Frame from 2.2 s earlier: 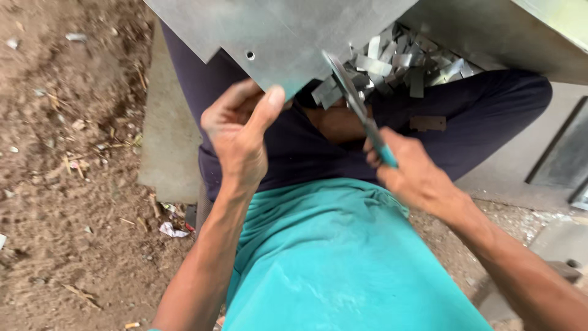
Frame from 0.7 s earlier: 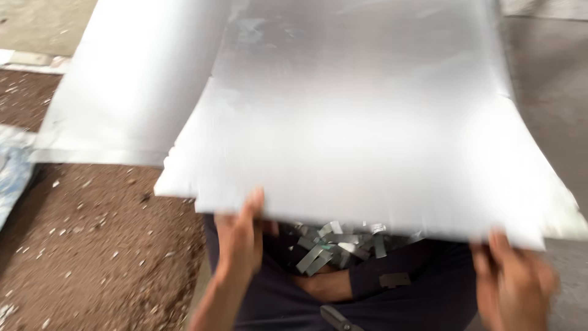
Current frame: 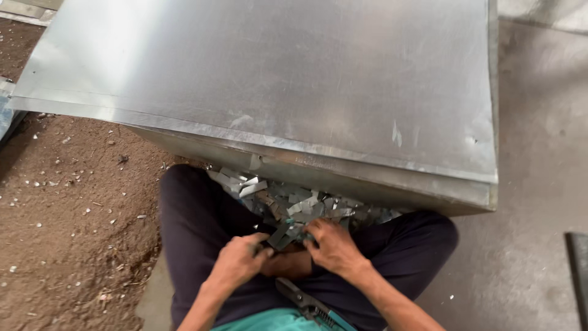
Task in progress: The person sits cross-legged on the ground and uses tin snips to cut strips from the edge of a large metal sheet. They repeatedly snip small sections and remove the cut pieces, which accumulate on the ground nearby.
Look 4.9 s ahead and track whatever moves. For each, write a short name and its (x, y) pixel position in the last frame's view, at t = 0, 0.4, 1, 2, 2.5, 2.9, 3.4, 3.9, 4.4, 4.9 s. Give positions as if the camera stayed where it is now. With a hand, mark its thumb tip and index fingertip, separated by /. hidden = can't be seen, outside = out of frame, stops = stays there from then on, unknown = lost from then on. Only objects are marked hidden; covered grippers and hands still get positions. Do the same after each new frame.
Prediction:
large galvanized metal sheet: (276, 69) (276, 69) (276, 69) (276, 69) (276, 69) (276, 69) (276, 69) (271, 60) (281, 91) (304, 121)
small dark notched metal gauge: hidden hidden hidden (327, 258) (351, 262) (388, 274) (425, 263) (417, 264) (412, 264) (420, 289)
left hand: (269, 251)/(265, 236) (306, 205)/(309, 178) (295, 174)/(296, 157) (266, 192)/(271, 186) (309, 196)/(336, 189) (313, 206)/(345, 199) (315, 208)/(328, 203) (288, 175)/(295, 166) (308, 201)/(356, 175) (326, 192)/(356, 185)
right hand: (306, 241)/(306, 230) (331, 216)/(331, 205) (348, 253)/(355, 238) (320, 262)/(320, 248) (355, 260)/(356, 251) (377, 275)/(390, 256) (408, 242)/(402, 225) (445, 117)/(444, 112) (398, 246)/(394, 232) (422, 279)/(428, 264)

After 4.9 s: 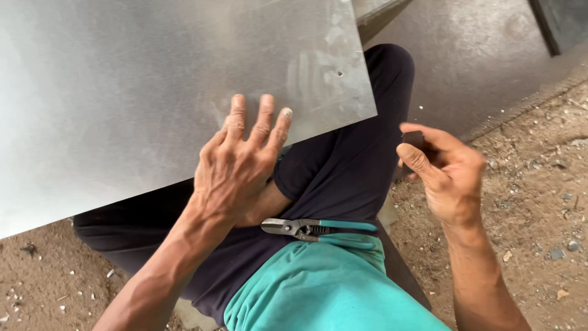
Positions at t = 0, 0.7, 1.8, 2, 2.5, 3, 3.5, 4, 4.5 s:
large galvanized metal sheet: (175, 87) (180, 109) (178, 122) (173, 126) (211, 120) (209, 144) (176, 163) (191, 161) (185, 145)
teal-handled tin snips: (311, 229) (311, 229) (311, 229) (311, 229) (321, 224) (347, 207) (231, 221) (256, 197) (308, 194)
small dark notched metal gauge: (412, 145) (284, 163) (390, 139) (409, 135) (368, 148) stops
left hand: (261, 141)/(282, 109) (274, 142)/(311, 95) (282, 144)/(316, 102) (259, 147)/(305, 107) (303, 116)/(315, 112) (152, 231)/(153, 220) (199, 233)/(198, 217) (169, 236)/(187, 230) (260, 159)/(270, 149)
right hand: (407, 145)/(403, 125) (306, 159)/(316, 151) (296, 157)/(300, 154) (380, 116)/(385, 108) (370, 227)/(359, 208) (377, 229)/(374, 221) (300, 235)/(287, 215) (323, 199)/(325, 196) (316, 254)/(301, 228)

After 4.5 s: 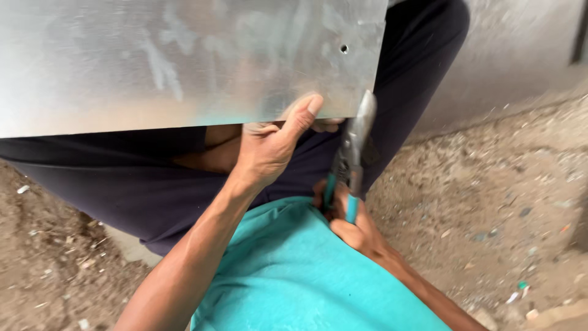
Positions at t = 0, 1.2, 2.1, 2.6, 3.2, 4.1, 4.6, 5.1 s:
large galvanized metal sheet: (193, 60) (191, 74) outside outside outside (203, 16) (181, 30) (171, 31)
teal-handled tin snips: (350, 161) (329, 141) (393, 135) (423, 108) (375, 80) (276, 142) (179, 133) (172, 130)
left hand: (314, 108)/(324, 97) (299, 129)/(305, 120) (374, 52)/(365, 26) (276, 60)/(281, 38) (366, 33)/(369, 23) (191, 115)/(185, 88) (182, 109)/(161, 74) (203, 114)/(191, 89)
right hand: (336, 226)/(317, 193) (308, 187)/(302, 178) (368, 182)/(367, 177) (383, 175)/(374, 159) (333, 147)/(322, 130) (370, 171)/(350, 149) (337, 139)/(309, 114) (322, 133)/(321, 130)

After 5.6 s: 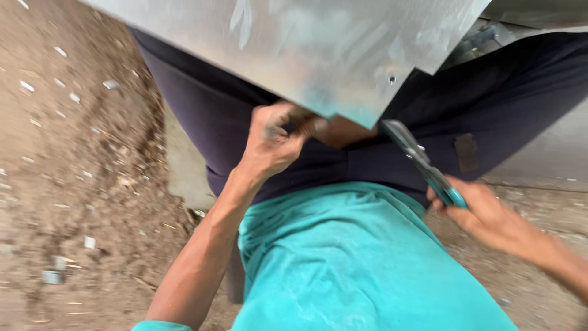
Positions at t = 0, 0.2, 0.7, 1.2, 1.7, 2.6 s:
large galvanized metal sheet: (312, 41) (262, 24) (326, 13) outside outside (320, 1)
teal-handled tin snips: (423, 164) (446, 175) (437, 147) (467, 161) (453, 161) (457, 150)
left hand: (329, 120)/(321, 112) (333, 112)/(335, 101) (468, 90)/(469, 80) (389, 63)/(389, 54) (384, 92)/(373, 90) (437, 82)/(437, 79)
right hand: (447, 210)/(433, 196) (442, 229)/(425, 203) (416, 199)/(406, 188) (427, 210)/(415, 198) (426, 212)/(414, 200) (465, 200)/(456, 196)

